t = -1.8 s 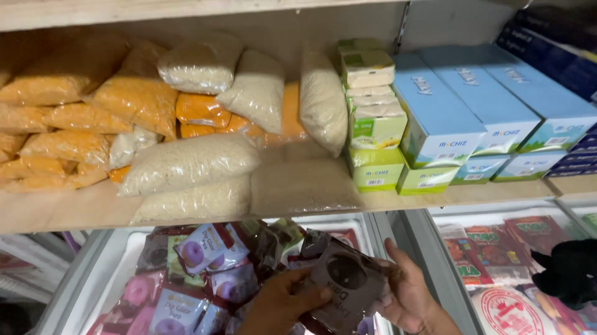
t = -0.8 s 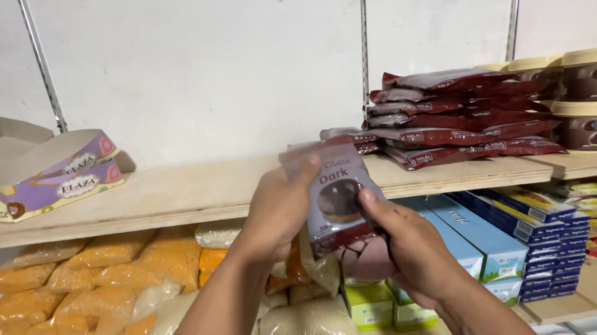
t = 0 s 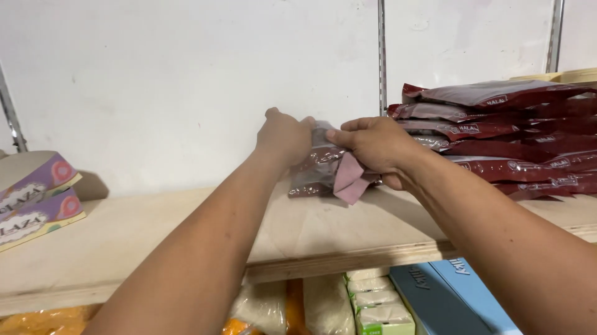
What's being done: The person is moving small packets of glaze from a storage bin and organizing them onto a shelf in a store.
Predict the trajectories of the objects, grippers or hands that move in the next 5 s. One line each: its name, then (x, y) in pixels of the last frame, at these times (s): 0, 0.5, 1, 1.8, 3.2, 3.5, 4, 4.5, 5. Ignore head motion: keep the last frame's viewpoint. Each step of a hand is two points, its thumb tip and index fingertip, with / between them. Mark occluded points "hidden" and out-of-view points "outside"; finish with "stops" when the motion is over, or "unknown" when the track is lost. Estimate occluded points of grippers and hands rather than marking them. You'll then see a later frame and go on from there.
pink cloth: (351, 179) (359, 161) (362, 110) outside outside outside outside outside outside
dark chocolate glaze packet: (317, 158) (327, 164) (326, 167) hidden hidden hidden hidden hidden hidden
left hand: (312, 117)/(282, 124) (326, 153)/(318, 149) (328, 123)/(310, 128) unknown
right hand: (327, 130)/(336, 139) (338, 122)/(354, 123) (360, 110)/(356, 115) outside outside outside outside outside outside

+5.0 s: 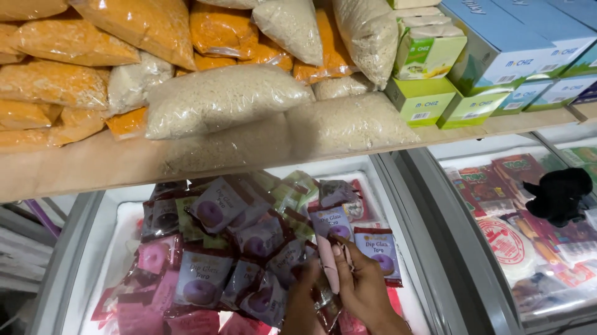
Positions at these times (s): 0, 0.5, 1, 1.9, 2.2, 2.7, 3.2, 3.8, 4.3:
pink cloth: (329, 262) (340, 240) (358, 237) (326, 260) (330, 248) (342, 249) (354, 251) (336, 238) (338, 258)
dark chocolate glaze packet: (323, 288) (324, 272) (325, 264) (321, 278) (321, 256) (327, 277) (313, 264) (320, 269) (320, 274)
left hand: (292, 261)/(317, 252) (311, 296)/(306, 267) (315, 266)/(290, 240) (315, 277)/(328, 278) (309, 255)/(313, 246) (306, 248)/(326, 251) (284, 241)/(301, 239) (309, 248)/(320, 250) (312, 243)/(326, 252)
right hand: (337, 250)/(334, 235) (355, 235)/(348, 223) (361, 238)/(337, 231) (344, 220)/(338, 208) (323, 248)/(321, 245) (331, 250)/(325, 268) (369, 223)/(365, 250) (323, 262)/(333, 229) (323, 259)/(328, 241)

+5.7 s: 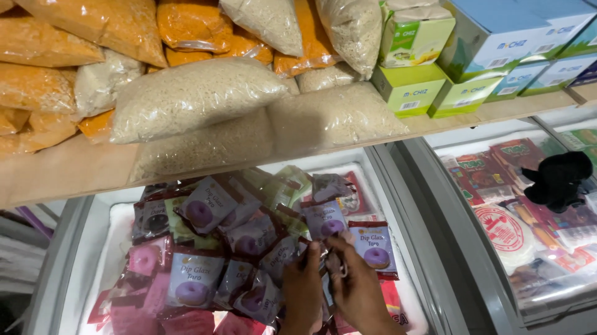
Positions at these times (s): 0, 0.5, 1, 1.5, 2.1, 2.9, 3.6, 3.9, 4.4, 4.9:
pink cloth: (338, 261) (338, 250) (341, 248) (341, 277) (332, 304) (477, 139) outside outside outside outside
dark chocolate glaze packet: (323, 284) (311, 277) (306, 266) (287, 230) (334, 260) (423, 124) outside outside outside outside
left hand: (307, 246)/(319, 252) (295, 246)/(308, 247) (283, 257)/(295, 256) (286, 237)/(288, 224) (305, 251)/(307, 253) (397, 8)/(387, 11) unknown
right hand: (333, 275)/(325, 244) (326, 288)/(320, 257) (325, 277)/(327, 256) (362, 253)/(352, 245) (359, 224)/(325, 238) (470, 111)/(423, 100) unknown

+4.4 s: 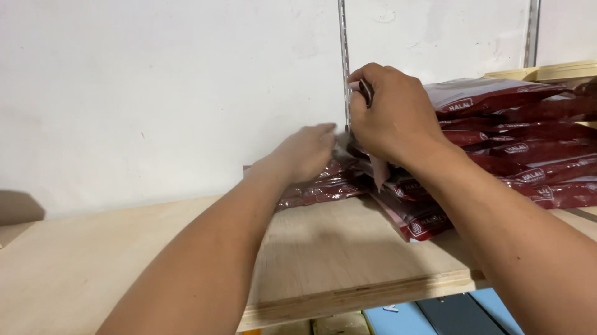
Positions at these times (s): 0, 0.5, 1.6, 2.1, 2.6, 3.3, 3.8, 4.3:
pink cloth: (378, 167) (375, 164) outside outside outside outside outside outside
left hand: (328, 135)/(316, 125) (347, 143)/(347, 147) unknown
right hand: (358, 94)/(357, 85) (355, 98)/(353, 86) outside outside outside outside outside outside

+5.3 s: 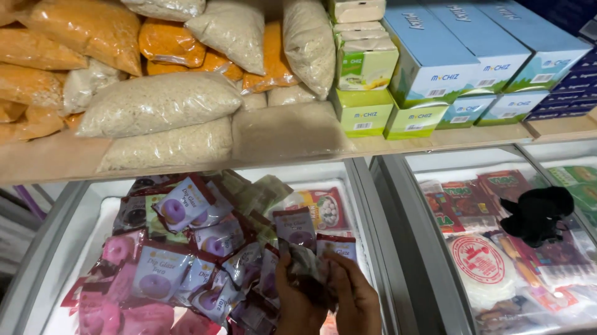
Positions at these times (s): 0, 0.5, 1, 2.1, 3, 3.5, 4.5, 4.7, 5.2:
pink cloth: (324, 267) (359, 231) (351, 212) outside outside outside (309, 106) (254, 221) (197, 259)
dark chocolate glaze packet: (308, 273) (325, 255) (317, 242) outside outside outside outside hidden hidden
left hand: (286, 258)/(314, 254) (310, 255)/(319, 252) (305, 238)/(304, 239) outside outside outside (269, 93)/(266, 81) (243, 225)/(238, 218) (193, 267)/(196, 273)
right hand: (327, 274)/(321, 258) (344, 237)/(340, 246) (359, 205)/(356, 195) outside outside outside (292, 105)/(279, 68) (252, 220)/(245, 197) (194, 264)/(197, 243)

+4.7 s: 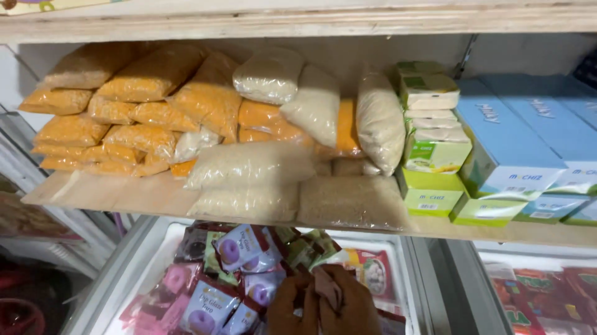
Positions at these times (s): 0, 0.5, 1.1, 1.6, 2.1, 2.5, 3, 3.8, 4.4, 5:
pink cloth: (326, 287) (263, 305) (218, 281) (220, 278) (225, 266) (318, 289) (357, 264) hidden hidden hidden
dark chocolate glaze packet: (193, 245) (193, 245) (203, 241) (213, 242) (209, 249) (287, 305) (311, 301) (365, 303) (379, 317) (345, 292)
dark chocolate glaze packet: hidden hidden hidden hidden (217, 250) (300, 277) (347, 278) (347, 278) (347, 278) hidden
left hand: (313, 285)/(309, 277) (257, 310)/(257, 316) (201, 247)/(190, 243) (211, 238)/(204, 246) (196, 242)/(203, 237) (269, 305)/(269, 294) (313, 296)/(305, 300) (357, 334)/(372, 296) (372, 326)/(380, 321) (361, 317)/(371, 307)
right hand: (324, 286)/(320, 261) (261, 309)/(265, 290) (219, 288)/(216, 263) (222, 295)/(214, 265) (239, 246)/(227, 257) (299, 280)/(298, 282) (362, 281)/(354, 278) (377, 276)/(358, 287) (405, 277)/(382, 291) (388, 293)/(382, 276)

